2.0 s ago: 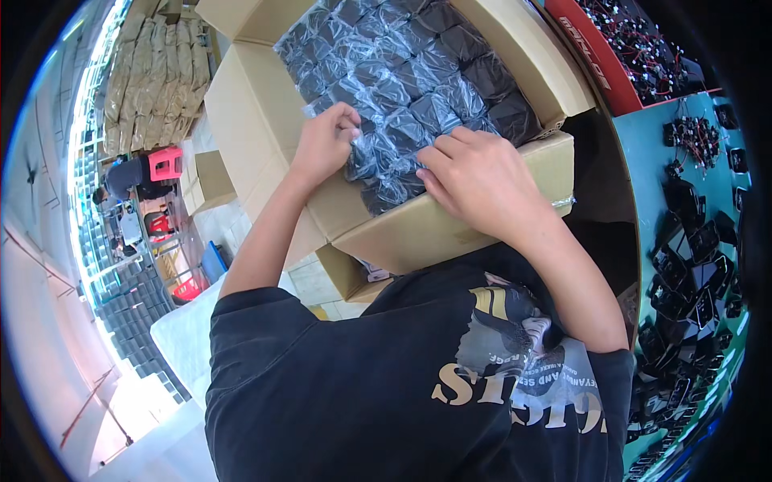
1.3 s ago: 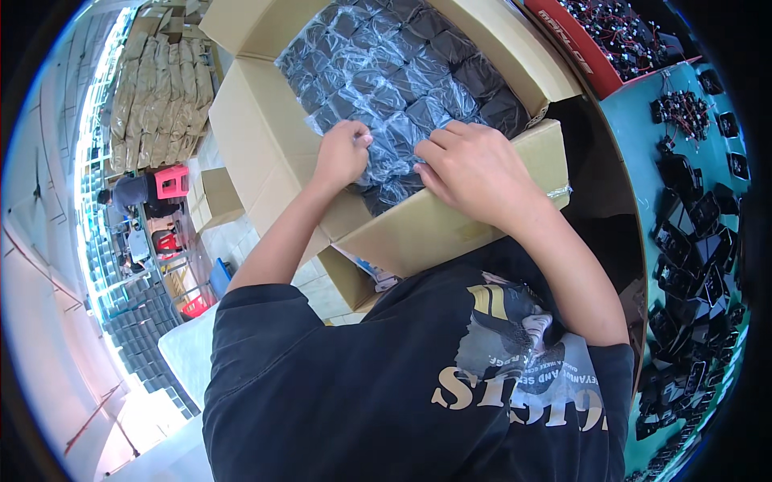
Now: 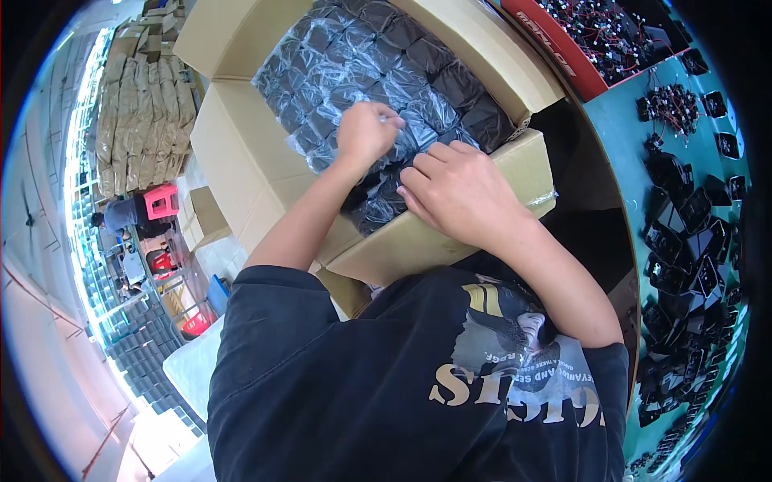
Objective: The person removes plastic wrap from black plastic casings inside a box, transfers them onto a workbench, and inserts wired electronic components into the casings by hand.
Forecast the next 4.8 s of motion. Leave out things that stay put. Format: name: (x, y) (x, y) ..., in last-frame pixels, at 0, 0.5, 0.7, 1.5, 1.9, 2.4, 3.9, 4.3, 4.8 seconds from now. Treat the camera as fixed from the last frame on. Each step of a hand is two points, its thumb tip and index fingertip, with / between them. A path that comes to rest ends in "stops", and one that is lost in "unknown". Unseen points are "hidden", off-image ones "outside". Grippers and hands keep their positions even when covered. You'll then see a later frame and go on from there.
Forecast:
clear plastic wrap: (401, 135) (415, 117) (415, 111) (439, 76) (375, 77) (583, 319) hidden hidden hidden
clear plastic wrap: hidden hidden hidden hidden hidden hidden (498, 137) (493, 129) (463, 94)
left hand: (394, 124)/(387, 126) (406, 101)/(404, 101) (415, 100)/(413, 99) (441, 72)/(444, 65) (365, 41)/(359, 29) (583, 310)/(613, 315) (480, 137)/(486, 112) (473, 125)/(476, 121) (451, 67)/(459, 67)
right hand: (410, 183)/(425, 182) (408, 183)/(423, 184) (408, 183)/(421, 182) (405, 179)/(417, 173) (409, 191)/(414, 175) (614, 313)/(614, 296) (562, 329)/(562, 330) (510, 147)/(505, 124) (473, 104)/(469, 81)

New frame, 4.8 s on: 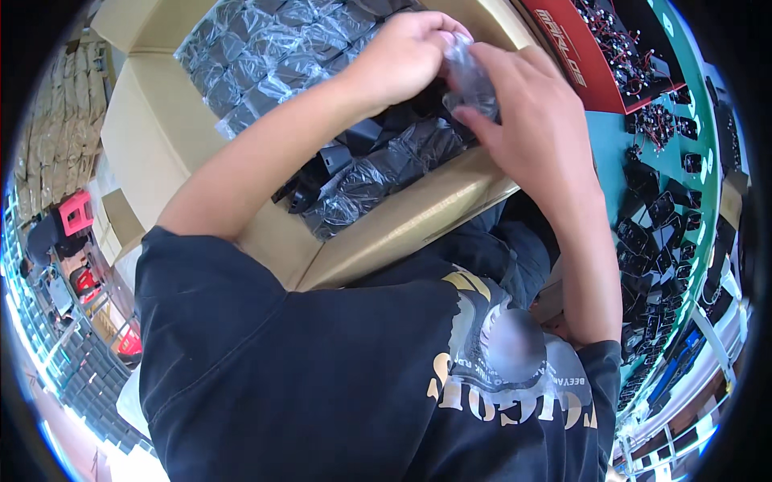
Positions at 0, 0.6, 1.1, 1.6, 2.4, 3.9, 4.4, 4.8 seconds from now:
clear plastic wrap: (468, 82) (387, 147) (395, 154) (393, 149) (382, 25) (395, 22) (391, 31) (411, 110)
left hand: (456, 48)/(464, 50) (370, 150)/(365, 146) (380, 158)/(376, 150) (376, 152)/(375, 135) (339, 60)/(333, 62) (388, 56)/(386, 56) (381, 57)/(384, 53) (397, 113)/(405, 108)
right hand: (482, 95)/(485, 70) (445, 141)/(444, 138) (451, 141)/(445, 127) (443, 128)/(444, 117) (405, 153)/(403, 148) (386, 179)/(387, 173) (410, 148)/(410, 146) (438, 133)/(432, 120)

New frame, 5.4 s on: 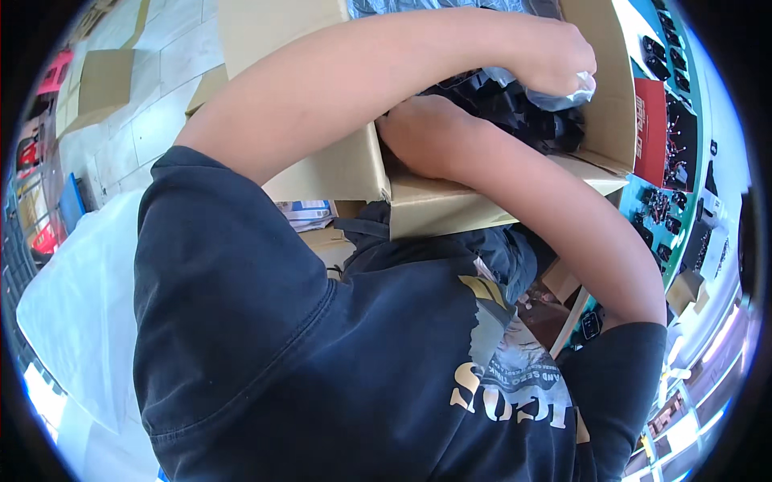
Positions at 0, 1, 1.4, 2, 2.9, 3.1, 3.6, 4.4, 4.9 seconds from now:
clear plastic wrap: (562, 92) (514, 26) (576, 332) (420, 359) hidden hidden hidden hidden hidden
clear plastic wrap: hidden hidden hidden hidden (462, 7) (462, 7) (413, 32) (426, 33) (444, 31)
clear plastic wrap: hidden hidden hidden hidden (525, 37) (525, 37) (512, 35) (475, 22) (460, 18)
left hand: (572, 91)/(567, 78) outside (590, 335)/(585, 331) (427, 364)/(433, 370) (489, 63)/(482, 32) (415, 95)/(413, 61) (363, 37)/(355, 35) (396, 14)/(378, 14) (418, 9)/(405, 8)
right hand: (402, 146)/(404, 144) (540, 96)/(536, 101) (596, 331)/(608, 312) (416, 351)/(414, 347) (465, 349)/(462, 349) (575, 263)/(574, 249) (547, 34)/(544, 34) (510, 13)/(507, 15) (479, 10)/(479, 5)

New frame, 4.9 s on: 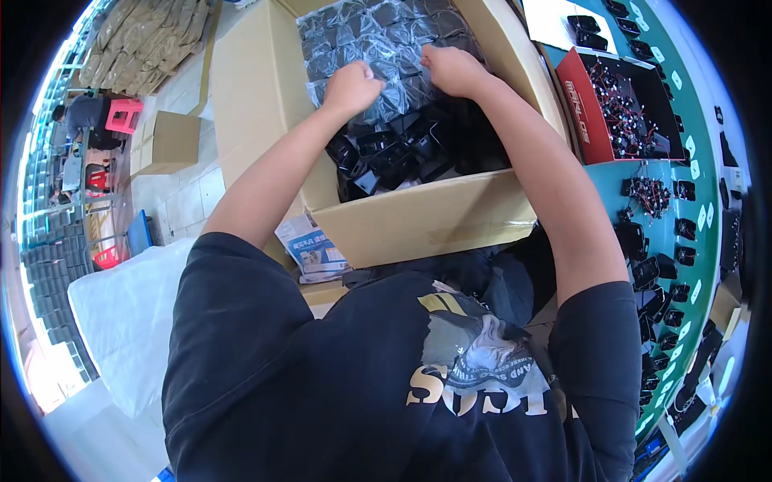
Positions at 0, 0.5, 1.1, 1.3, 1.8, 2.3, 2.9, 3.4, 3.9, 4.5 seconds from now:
clear plastic wrap: (381, 99) (397, 84) (333, 94) (335, 103) (341, 94) (359, 85) (362, 90) (323, 69) (325, 78) (334, 74)
clear plastic wrap: (425, 82) (422, 79) (461, 59) (465, 66) (441, 62) (439, 63) (415, 76) (441, 48) (443, 51) (444, 56)
left hand: (378, 85)/(372, 86) (389, 74)/(386, 72) (334, 64)/(329, 62) (333, 90)/(327, 89) (350, 73)/(342, 72) (361, 59)/(362, 61) (370, 73)/(362, 75) (330, 48)/(325, 47) (317, 58)/(315, 59) (344, 58)/(337, 54)
right hand: (425, 71)/(427, 66) (421, 64)/(418, 61) (449, 37)/(452, 34) (444, 42)/(445, 38) (441, 49)/(441, 45) (428, 45)/(427, 43) (404, 57)/(407, 56) (440, 22)/(442, 25) (444, 28)/(451, 28) (429, 35)/(432, 35)

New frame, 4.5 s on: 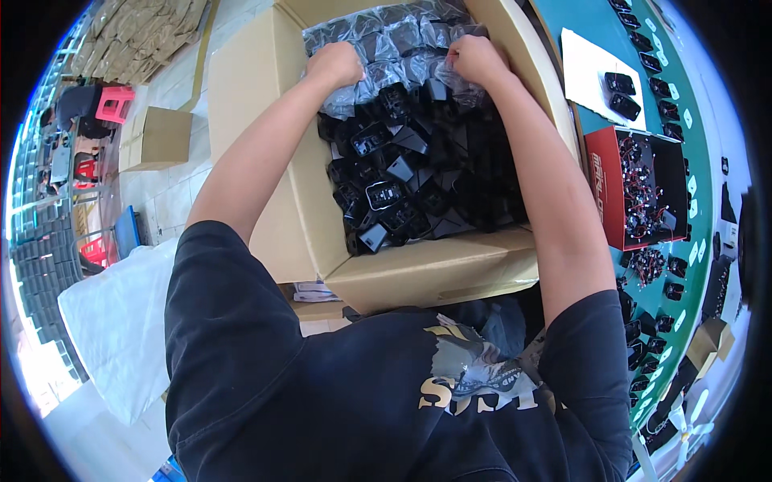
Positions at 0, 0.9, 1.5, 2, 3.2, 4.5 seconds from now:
clear plastic wrap: (344, 99) (361, 95) (357, 60) (362, 74) (403, 89) (381, 79)
clear plastic wrap: (461, 82) (438, 99) (439, 90) (444, 95) (518, 105) (514, 133)
left hand: (355, 75)/(347, 68) (390, 61)/(390, 59) (361, 33)/(361, 34) (356, 39)/(366, 39) (442, 55)/(435, 52) (402, 37)/(388, 36)
right hand: (451, 61)/(453, 59) (432, 66)/(436, 62) (444, 61)/(448, 64) (447, 72)/(452, 73) (517, 61)/(518, 70) (543, 106)/(528, 84)

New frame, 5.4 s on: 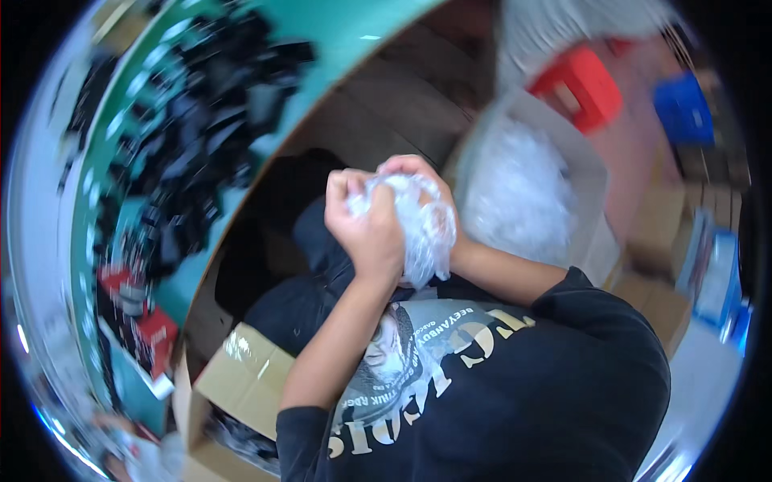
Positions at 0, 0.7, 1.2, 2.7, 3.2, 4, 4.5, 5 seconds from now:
clear plastic wrap: hidden hidden (242, 459) (296, 448) (286, 441) (261, 432) (253, 428) (287, 448)
clear plastic wrap: hidden hidden hidden (231, 427) (243, 416) (219, 420) (216, 415) (218, 422)
left hand: (383, 193)/(374, 192) (471, 227)/(472, 215) (245, 451)/(252, 450) (290, 457)/(294, 457) (285, 443)/(288, 446) (252, 438)/(253, 437) (246, 436)/(244, 431) (282, 463)/(285, 464)
right hand: (402, 192)/(388, 170) (470, 207)/(465, 196) (515, 165)/(505, 148) (230, 433)/(230, 429) (241, 427)/(235, 423) (209, 430)/(208, 424) stops

